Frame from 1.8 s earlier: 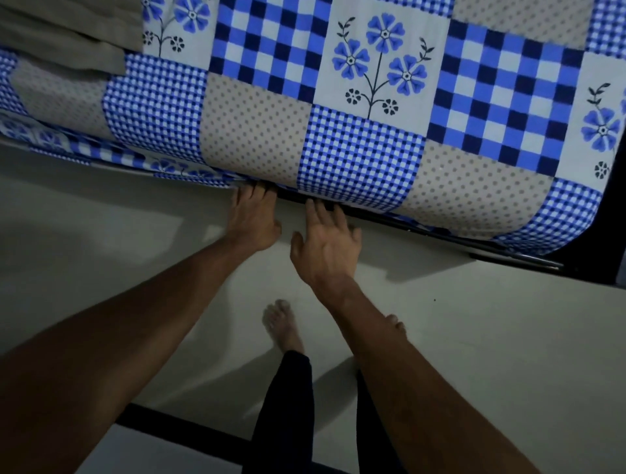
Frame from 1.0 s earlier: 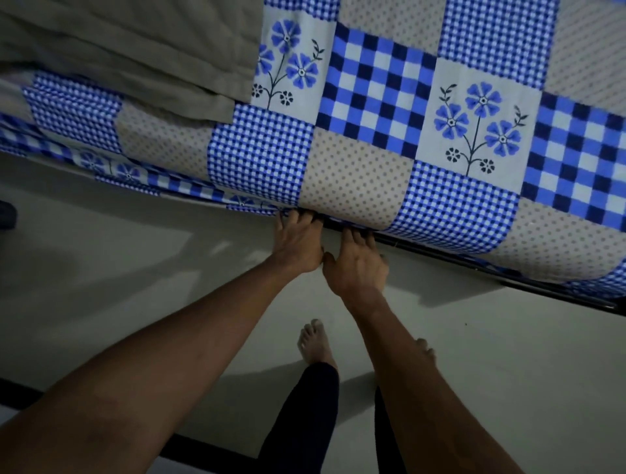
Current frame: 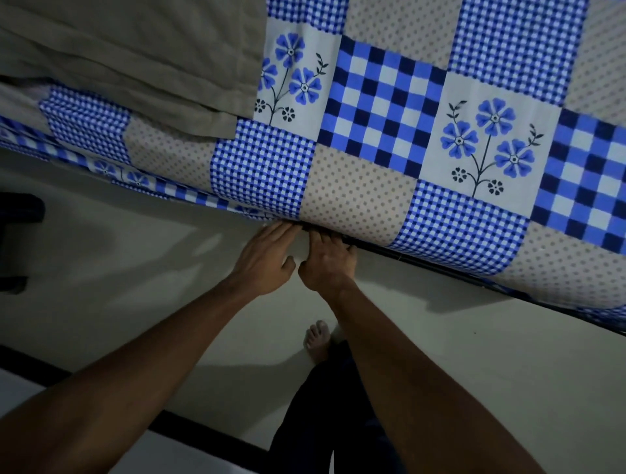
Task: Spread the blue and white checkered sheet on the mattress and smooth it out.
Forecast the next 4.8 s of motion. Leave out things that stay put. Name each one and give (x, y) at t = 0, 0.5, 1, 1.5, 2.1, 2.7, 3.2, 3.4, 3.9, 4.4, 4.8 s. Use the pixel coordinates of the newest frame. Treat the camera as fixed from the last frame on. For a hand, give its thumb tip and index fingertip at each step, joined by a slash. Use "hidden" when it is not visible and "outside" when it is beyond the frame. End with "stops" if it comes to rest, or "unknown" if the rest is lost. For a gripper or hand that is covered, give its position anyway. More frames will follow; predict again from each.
blue and white checkered sheet: (377, 137) (364, 143) (317, 152) (296, 147) (307, 157) (300, 150) (279, 152) (279, 150) (266, 152) (232, 152) (160, 138)
left hand: (289, 262)/(294, 225) (275, 251)/(285, 220) (241, 246)/(261, 211) (215, 240)/(228, 208) (226, 237)/(238, 207) (221, 235)/(226, 208) (203, 228)/(214, 199) (208, 228)/(211, 199) (179, 224)/(187, 193) (173, 215)/(188, 186) (151, 215)/(155, 184)
right hand: (304, 259)/(313, 226) (300, 251)/(305, 237) (270, 242)/(285, 227) (252, 237)/(265, 213) (237, 228)/(257, 219) (226, 219)/(240, 211) (209, 224)/(226, 200) (211, 224)/(222, 207) (198, 205)/(213, 203) (177, 214)/(188, 199) (166, 195)/(186, 197)

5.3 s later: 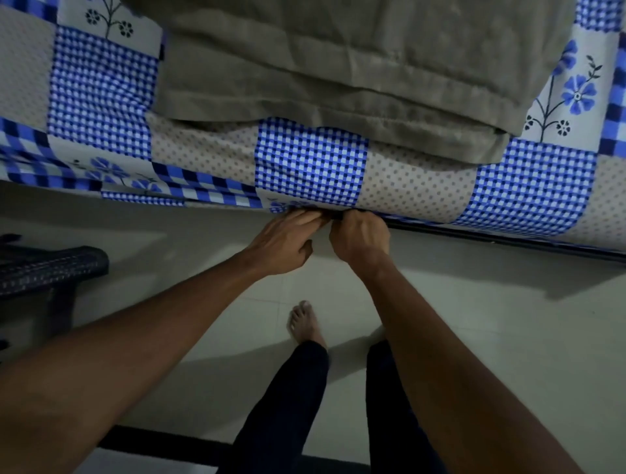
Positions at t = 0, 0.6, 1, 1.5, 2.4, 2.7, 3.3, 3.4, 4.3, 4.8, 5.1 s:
blue and white checkered sheet: (308, 161) (308, 164) (305, 163) (296, 158) (246, 156) (236, 152) (204, 150) (196, 156) (115, 112) (116, 109) (115, 114)
left hand: (305, 244)/(324, 214) (312, 254)/(314, 209) (283, 251)/(286, 210) (274, 247)/(276, 210) (257, 234)/(258, 208) (233, 231)/(232, 207) (227, 236)/(222, 203) (230, 235)/(223, 201) (192, 234)/(200, 205) (188, 230)/(198, 202) (181, 228)/(189, 195)
right hand: (341, 221)/(347, 229) (323, 228)/(327, 227) (323, 234)/(326, 220) (292, 228)/(298, 216) (265, 231)/(264, 207) (251, 228)/(254, 208) (229, 221)/(234, 200) (224, 222)/(223, 197) (208, 219)/(223, 202) (197, 222)/(214, 199) (198, 219)/(211, 194)

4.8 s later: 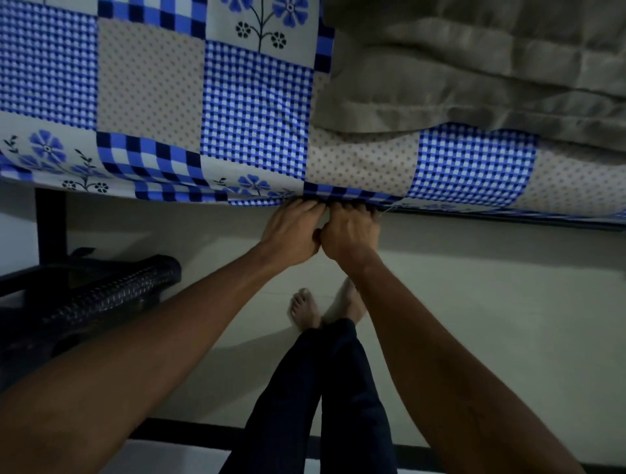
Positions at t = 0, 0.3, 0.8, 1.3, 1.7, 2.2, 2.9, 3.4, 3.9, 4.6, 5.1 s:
blue and white checkered sheet: (245, 122) (243, 127) (237, 132) (231, 133) (225, 130) (228, 126) (192, 105) (179, 104) (169, 98) (164, 94) (169, 98)
left hand: (315, 239)/(320, 209) (304, 236)/(309, 202) (286, 237)/(289, 200) (281, 226)/(279, 205) (265, 230)/(271, 201) (263, 235)/(253, 198) (241, 224)/(246, 193) (216, 226)/(221, 194) (186, 223)/(200, 190) (207, 223)/(209, 190) (170, 226)/(177, 197)
right hand: (322, 230)/(333, 205) (323, 226)/(330, 200) (311, 228)/(311, 209) (282, 228)/(286, 200) (279, 215)/(283, 207) (263, 231)/(262, 195) (243, 232)/(243, 195) (226, 223)/(236, 193) (213, 226)/(225, 192) (195, 208)/(206, 196) (179, 214)/(193, 191)

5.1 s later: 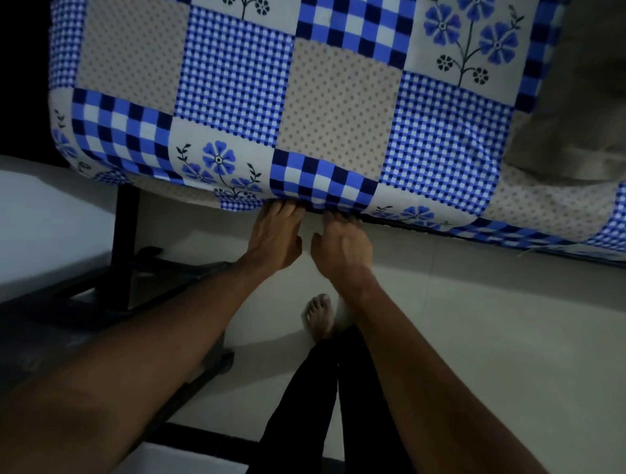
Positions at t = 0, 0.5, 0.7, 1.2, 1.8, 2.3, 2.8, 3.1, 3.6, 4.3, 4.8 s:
blue and white checkered sheet: (323, 117) (327, 113) (327, 114) (312, 109) (303, 104) (296, 102) (277, 104) (279, 101) (274, 110) (269, 104) (257, 107)
left hand: (291, 243)/(300, 214) (277, 250)/(280, 205) (273, 250)/(280, 203) (255, 241)/(265, 204) (242, 227)/(257, 200) (223, 229)/(239, 195) (194, 226)/(205, 195) (204, 227)/(214, 194) (192, 216)/(206, 186) (172, 206)/(182, 186) (135, 218)/(142, 181)
right hand: (316, 235)/(327, 211) (296, 235)/(309, 209) (293, 232)/(308, 203) (272, 223)/(289, 208) (246, 227)/(260, 198) (238, 223)/(257, 198) (214, 228)/(230, 189) (209, 218)/(224, 193) (210, 216)/(223, 196) (167, 202)/(188, 194) (155, 210)/(170, 192)

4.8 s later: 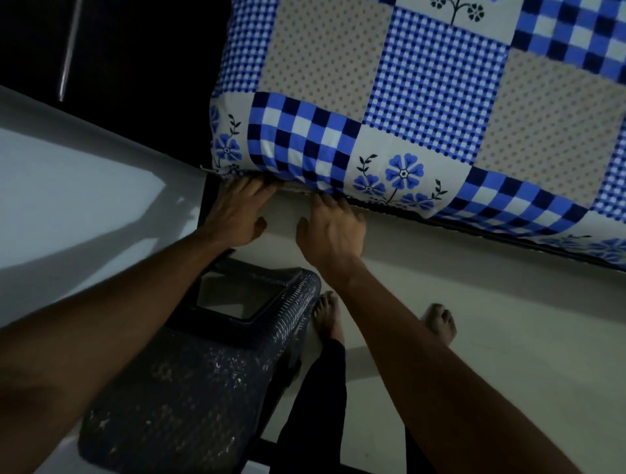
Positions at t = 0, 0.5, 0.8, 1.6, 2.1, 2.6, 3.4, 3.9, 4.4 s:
blue and white checkered sheet: (430, 117) (404, 118) (400, 107) (410, 99) (422, 92) (477, 12) outside outside outside
left hand: (263, 224)/(274, 186) (256, 204)/(251, 187) (245, 191)/(248, 179) (244, 197)/(238, 187) (237, 188)/(237, 183) (227, 100)/(225, 109) (234, 85)/(213, 69) outside outside
right hand: (305, 219)/(316, 201) (269, 219)/(281, 179) (264, 211)/(275, 184) (246, 201)/(248, 177) (240, 199)/(251, 179) (285, 136)/(274, 130) (286, 109)/(291, 69) outside outside

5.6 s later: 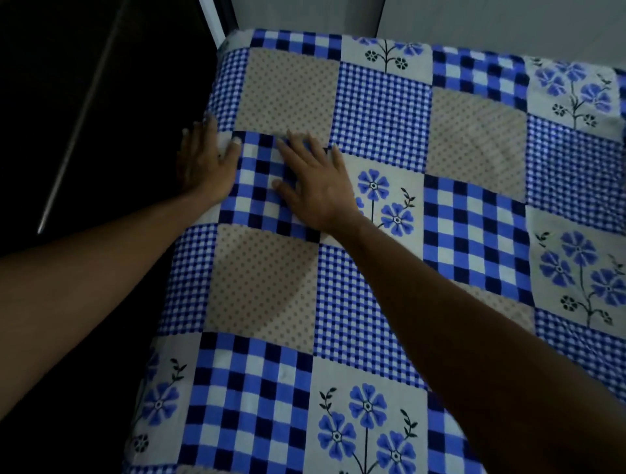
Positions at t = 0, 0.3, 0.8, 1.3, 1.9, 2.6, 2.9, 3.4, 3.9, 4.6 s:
blue and white checkered sheet: (372, 259) (368, 247) (349, 218) (341, 216) (346, 228) (349, 281) (387, 324) (409, 414) outside (421, 442)
left hand: (234, 142)/(207, 117) (296, 120)/(287, 92) (282, 61)/(266, 35) (271, 40)/(251, 34) (225, 93)/(216, 92) (248, 220)/(248, 205) (209, 338)/(202, 302) outside outside outside
right hand: (278, 179)/(285, 141) (375, 119)/(403, 95) (322, 60)/(341, 40) (302, 35)/(333, 43) (296, 114)/(326, 83) (350, 220)/(378, 190) (198, 387)/(210, 330) (327, 468)/(339, 411) outside outside

